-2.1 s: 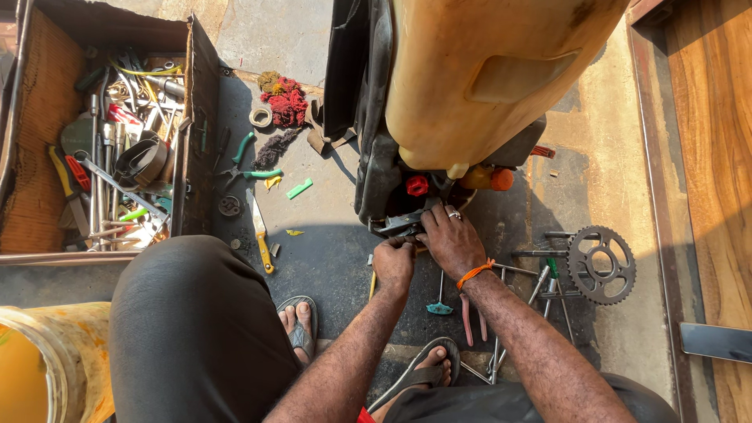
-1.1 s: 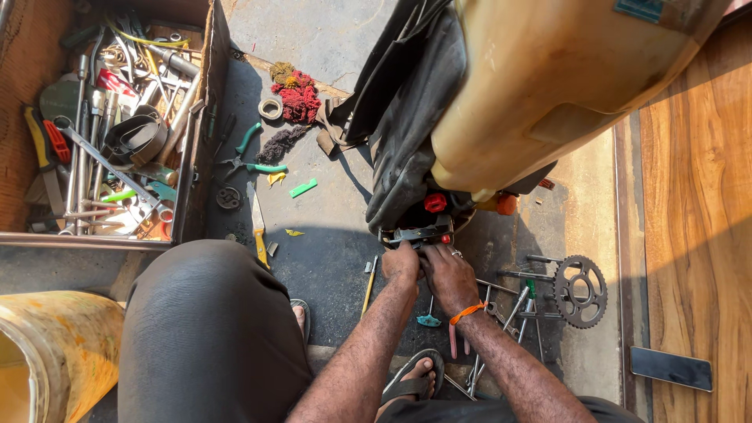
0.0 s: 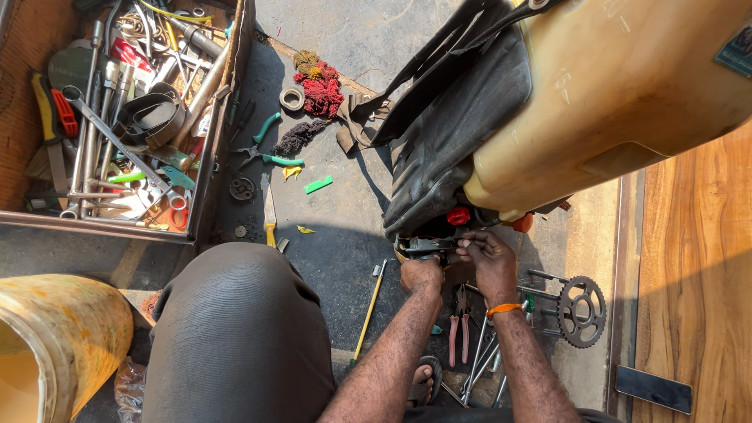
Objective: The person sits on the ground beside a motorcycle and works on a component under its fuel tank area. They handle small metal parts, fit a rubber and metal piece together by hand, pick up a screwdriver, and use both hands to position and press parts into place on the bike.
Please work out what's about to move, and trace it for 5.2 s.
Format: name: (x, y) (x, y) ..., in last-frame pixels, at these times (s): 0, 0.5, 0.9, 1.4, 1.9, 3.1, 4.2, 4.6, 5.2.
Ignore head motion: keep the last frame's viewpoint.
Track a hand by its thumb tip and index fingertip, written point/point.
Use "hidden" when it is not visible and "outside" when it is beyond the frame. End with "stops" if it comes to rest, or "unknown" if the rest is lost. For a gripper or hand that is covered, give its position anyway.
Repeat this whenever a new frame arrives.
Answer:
right hand: (465, 239)/(463, 233) (460, 248)/(454, 231) (436, 246)/(438, 235) (433, 238)/(437, 245) (427, 241)/(435, 244) (427, 239)/(429, 241) (428, 246)/(420, 236) (421, 239)/(421, 237) (420, 226)/(425, 228)

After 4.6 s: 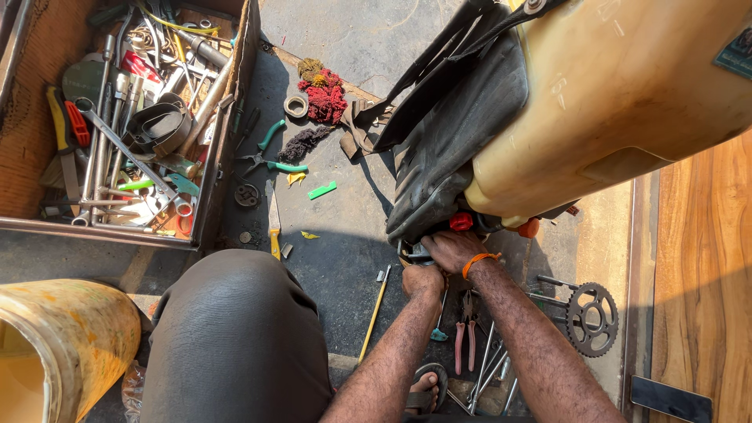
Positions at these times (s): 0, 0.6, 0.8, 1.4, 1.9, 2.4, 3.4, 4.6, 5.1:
left hand: (437, 263)/(437, 268) (435, 261)/(433, 267) (435, 262)/(433, 268) (430, 265)/(431, 270) (434, 265)/(434, 269) (435, 264)/(436, 268) (430, 262)/(421, 278) (355, 253)/(357, 265) (357, 252)/(355, 263)
right hand: (426, 245)/(426, 242) (424, 232)/(429, 233) (421, 231)/(427, 232) (423, 231)/(431, 235) (424, 229)/(429, 232) (429, 235)/(430, 237) (468, 278)/(458, 277) (481, 277)/(473, 280) (468, 270)/(467, 271)

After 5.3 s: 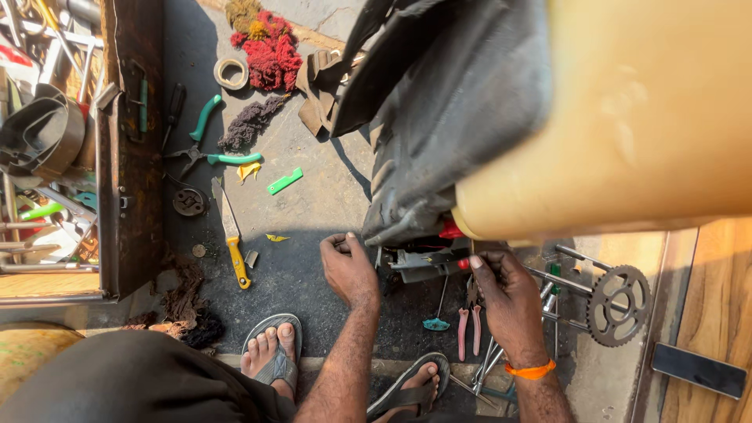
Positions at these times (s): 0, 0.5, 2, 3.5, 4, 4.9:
left hand: (350, 235)/(344, 241) (412, 238)/(399, 231) (409, 204)/(385, 210) (432, 234)/(387, 237) (437, 236)/(389, 241) (431, 231)/(387, 243)
right hand: (475, 261)/(474, 260) (565, 338)/(546, 312) (579, 348)/(537, 333) (556, 334)/(524, 320) (552, 330)/(519, 317) (545, 328)/(515, 314)

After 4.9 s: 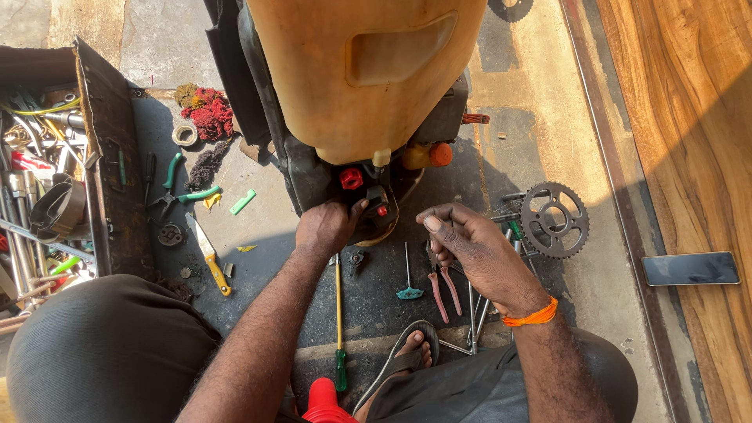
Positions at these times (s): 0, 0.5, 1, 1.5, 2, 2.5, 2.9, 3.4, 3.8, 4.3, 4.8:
thin metal bolt: hidden hidden (416, 229) (392, 238) (372, 246) (355, 253) (362, 241) (361, 233) (349, 231) hidden hidden
left hand: (366, 204)/(340, 229) (355, 200)/(346, 208) (323, 241)/(324, 245) (317, 246)/(336, 255) (309, 250)/(333, 255) (317, 247)/(339, 252) (333, 242)/(351, 248) (333, 236)/(343, 244) (322, 233)/(328, 241) (340, 227)/(344, 221) (325, 225)/(329, 222)
right hand: (433, 222)/(420, 227) (433, 223)/(421, 228) (431, 222)/(430, 232) (387, 229)/(391, 217) (373, 251)/(391, 246) (377, 249)/(384, 260) (375, 233)/(379, 246) (373, 223)/(391, 225) (393, 226)/(393, 211) (380, 254)/(388, 232) (380, 273)/(386, 243)

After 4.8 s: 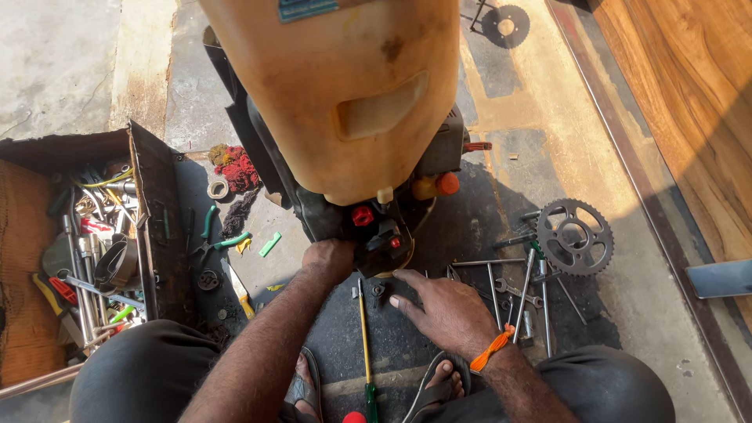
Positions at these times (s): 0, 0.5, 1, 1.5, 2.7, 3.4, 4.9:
small black plastic lever piece: (380, 291) (380, 291) (380, 291) (380, 291) (410, 294) (404, 285) (405, 275)
left hand: (346, 258)/(351, 255) (348, 254)/(349, 250) (382, 281)/(387, 286) (370, 291)/(363, 289) (413, 284)/(414, 283) (411, 270)/(417, 277) (401, 266)/(408, 262)
right hand: (396, 304)/(401, 273) (398, 290)/(408, 266) (397, 293)/(399, 283) (415, 298)/(419, 294) (429, 272)/(428, 275) (423, 287)/(418, 272) (424, 279)/(418, 268)

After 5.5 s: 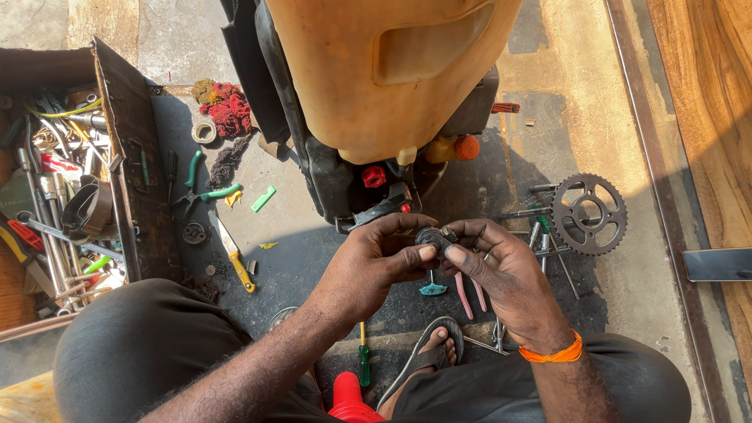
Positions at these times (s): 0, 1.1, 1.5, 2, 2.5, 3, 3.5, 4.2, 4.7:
small black plastic lever piece: (434, 242) (422, 236) (440, 265) (424, 239) (413, 243) (398, 236) (389, 231) stops
left hand: (428, 249)/(432, 225) (422, 244)/(423, 223) (440, 280)/(437, 250) (412, 228)/(432, 235) (413, 249)/(410, 244) (390, 244)/(385, 231) (383, 239)/(379, 228) (379, 239)/(375, 233) (394, 250)/(387, 245)
right hand: (453, 252)/(444, 235) (463, 241)/(451, 234) (466, 243)/(458, 237) (436, 260)/(435, 259) (432, 253)/(427, 235) (398, 248)/(400, 236) (395, 242)/(400, 228) (397, 236)/(399, 225) (397, 235)/(403, 230)

